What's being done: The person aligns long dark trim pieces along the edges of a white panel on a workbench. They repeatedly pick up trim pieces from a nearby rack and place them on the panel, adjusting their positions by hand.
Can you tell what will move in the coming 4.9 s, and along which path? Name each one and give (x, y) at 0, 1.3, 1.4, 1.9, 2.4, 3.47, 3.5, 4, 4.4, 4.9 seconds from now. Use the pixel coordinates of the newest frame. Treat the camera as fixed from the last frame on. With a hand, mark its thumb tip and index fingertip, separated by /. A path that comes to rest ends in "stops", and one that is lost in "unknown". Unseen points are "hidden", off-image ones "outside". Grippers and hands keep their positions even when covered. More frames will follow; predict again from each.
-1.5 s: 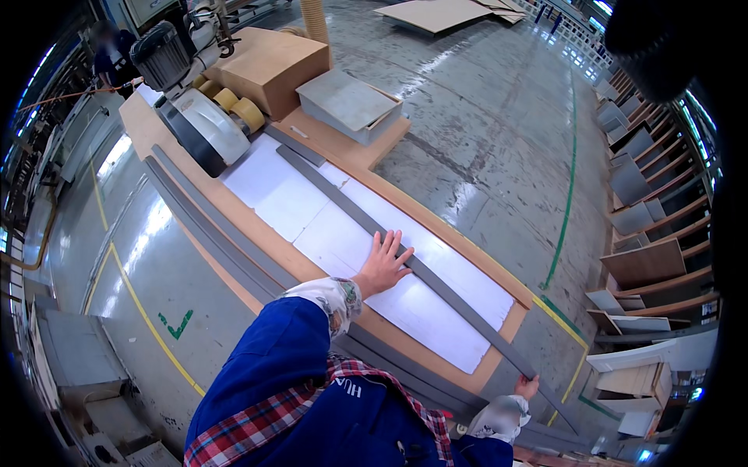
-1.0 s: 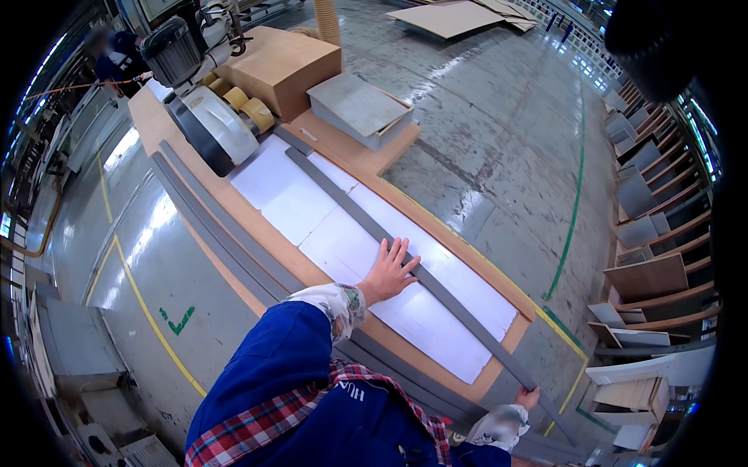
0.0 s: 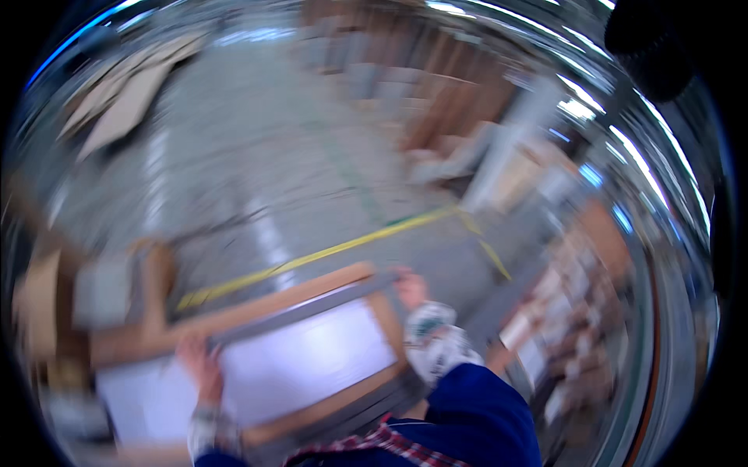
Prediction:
long dark gray trim strip: (306, 309) (431, 378) (473, 399) (457, 440) stops
long dark gray trim strip: (345, 413) (345, 413) (345, 413) (345, 413) (368, 365) (357, 371) stops
left hand: (217, 352)/(205, 335) (219, 423)/(192, 408) (216, 419)/(191, 406) (224, 420)/(205, 412) (301, 457)/(285, 446) (298, 458)/(280, 452) stops
right hand: (399, 285)/(395, 275) (325, 344)/(329, 358) (319, 356)/(324, 372) (352, 464)/(345, 443) (348, 466)/(340, 443) (341, 464)/(341, 444) (341, 464)/(340, 444) (337, 460)/(337, 441) stops

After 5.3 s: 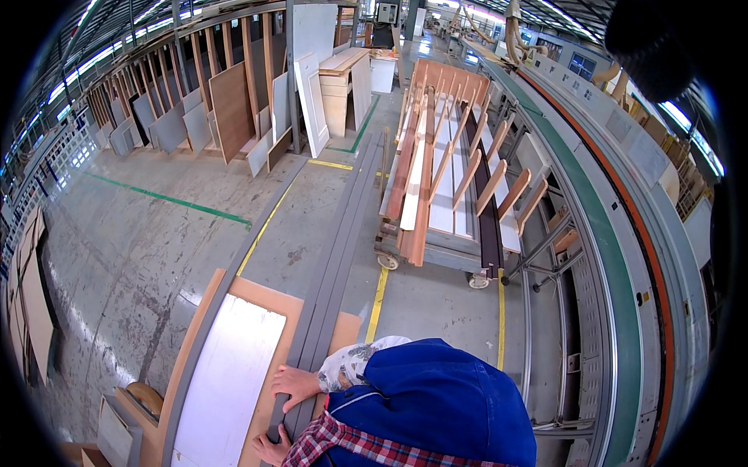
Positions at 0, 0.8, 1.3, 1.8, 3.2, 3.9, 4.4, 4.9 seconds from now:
long dark gray trim strip: (299, 336) (296, 336) (294, 337) (275, 344) (255, 332) (238, 367) (237, 396) (239, 389)
left hand: (278, 428)/(265, 435) (276, 427)/(262, 434) (274, 428)/(255, 434) (255, 438)/(237, 440) (244, 451)/(222, 452) (247, 453)/(229, 455) (237, 431)/(220, 438) (238, 427)/(216, 433)
right hand: (289, 413)/(279, 397) (286, 412)/(277, 396) (286, 412)/(276, 394) (283, 356)/(272, 343) (264, 304)/(289, 286) (263, 299)/(286, 287) (267, 289)/(285, 282) (269, 287)/(289, 283)

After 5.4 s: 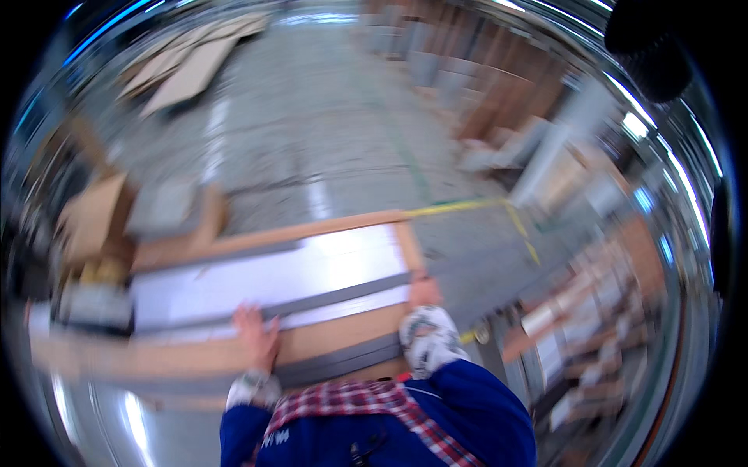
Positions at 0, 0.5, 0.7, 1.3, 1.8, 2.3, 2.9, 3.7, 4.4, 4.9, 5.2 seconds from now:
long dark gray trim strip: (345, 294) (351, 278) (349, 278) (349, 279) (350, 279) (351, 280) (352, 282) (359, 286) (333, 253) (330, 247) (324, 249)
left hand: (275, 322)/(257, 308) (263, 314)/(242, 301) (261, 315)/(240, 303) (261, 315)/(240, 301) (260, 315)/(239, 302) (260, 315)/(239, 302) (253, 322)/(241, 307) (300, 299)/(289, 287) (271, 264)/(261, 252) (267, 256)/(244, 244) (267, 256)/(245, 244)
right hand: (424, 271)/(424, 286) (408, 274)/(415, 284) (406, 272)/(414, 283) (413, 270)/(419, 282) (413, 270)/(419, 282) (412, 271)/(418, 283) (412, 271)/(418, 283) (468, 247)/(464, 253) (445, 224)/(441, 225) (419, 216)/(413, 219) (401, 223)/(397, 230)

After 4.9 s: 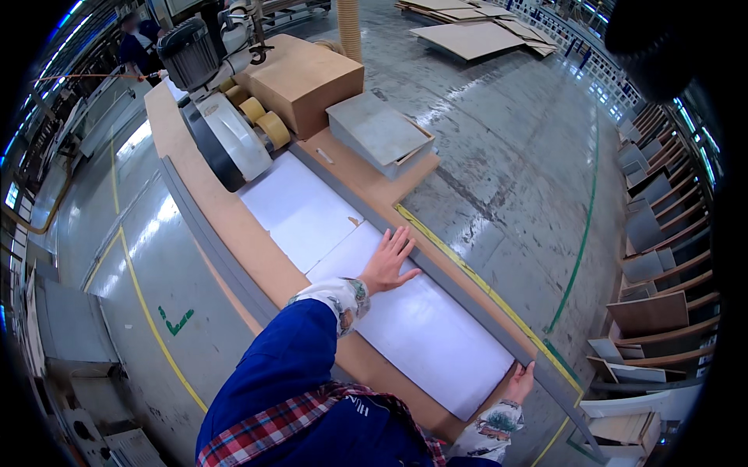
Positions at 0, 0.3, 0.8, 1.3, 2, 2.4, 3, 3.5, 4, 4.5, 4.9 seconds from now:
long dark gray trim strip: (453, 288) (448, 285) (470, 284) stops
long dark gray trim strip: (393, 397) (393, 397) (393, 397) (378, 394) (423, 393) (447, 386) (447, 391) (455, 387) stops
left hand: (418, 272)/(411, 241) (417, 271)/(412, 241) (413, 279)/(410, 252) (357, 379)/(368, 355) (290, 308)/(299, 283) (325, 305)/(332, 281) (352, 325)/(362, 294) (354, 319)/(358, 292) stops
right hand: (535, 363)/(530, 359) (521, 354)/(513, 354) (469, 348)/(468, 351) (366, 412)/(387, 394) (424, 406)/(435, 398) (468, 403)/(485, 401) (484, 410)/(493, 434) (487, 410)/(494, 429) (487, 405)/(484, 415) stops

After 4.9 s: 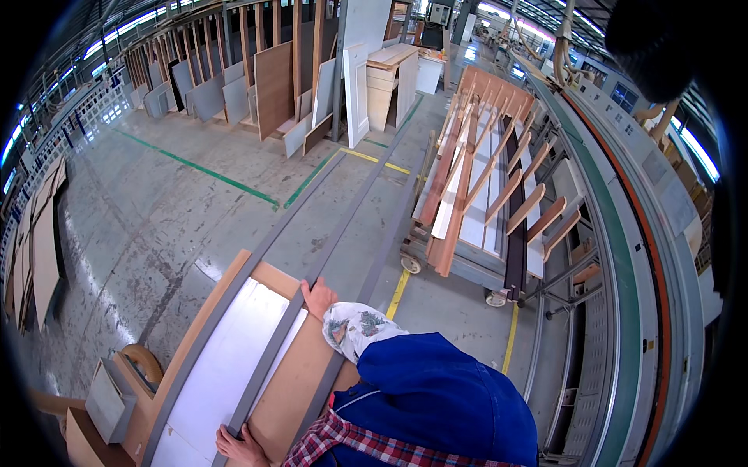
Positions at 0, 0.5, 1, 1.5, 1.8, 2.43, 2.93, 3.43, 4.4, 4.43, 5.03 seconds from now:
long dark gray trim strip: (288, 319) (288, 317) (288, 317) (288, 319) (287, 321) (278, 344) (277, 345) (285, 325) (262, 375) (263, 375) (259, 382)
right hand: (303, 282)/(318, 286) (302, 282)/(318, 286) (305, 277)/(318, 286) (304, 279)/(317, 287) (304, 279)/(316, 287) (307, 277)/(319, 282) (307, 277)/(319, 283) (304, 279)/(318, 286) (310, 271)/(320, 273) (310, 271)/(321, 273) (312, 267)/(326, 270)

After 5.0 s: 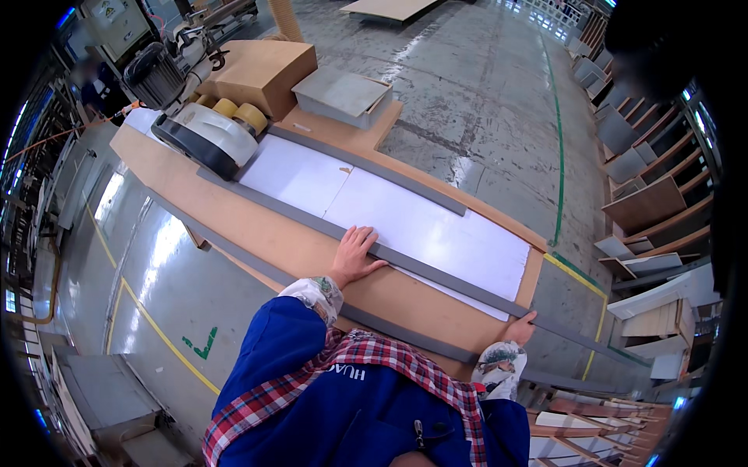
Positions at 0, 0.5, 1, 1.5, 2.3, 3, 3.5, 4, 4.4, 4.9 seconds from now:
long dark gray trim strip: (423, 270) (425, 270) (427, 273) (448, 266) (457, 244) (458, 243) (459, 245) (455, 224) (451, 212) (471, 225)
left hand: (385, 262)/(375, 233) (383, 262)/(372, 228) (382, 262)/(376, 234) (410, 246)/(402, 221) (440, 232)/(434, 210) (441, 232)/(436, 210) (441, 231)/(436, 211) (428, 203)/(415, 182) (424, 190)/(404, 170) (415, 196)/(406, 175)
right hand: (534, 311)/(527, 323) (538, 310)/(529, 323) (557, 318)/(541, 323) (575, 327)/(565, 328) (572, 315)/(568, 314) (572, 312)/(567, 311) (573, 312)/(568, 310) (573, 293)/(566, 290) (562, 273)/(556, 271) (530, 261)/(525, 267)

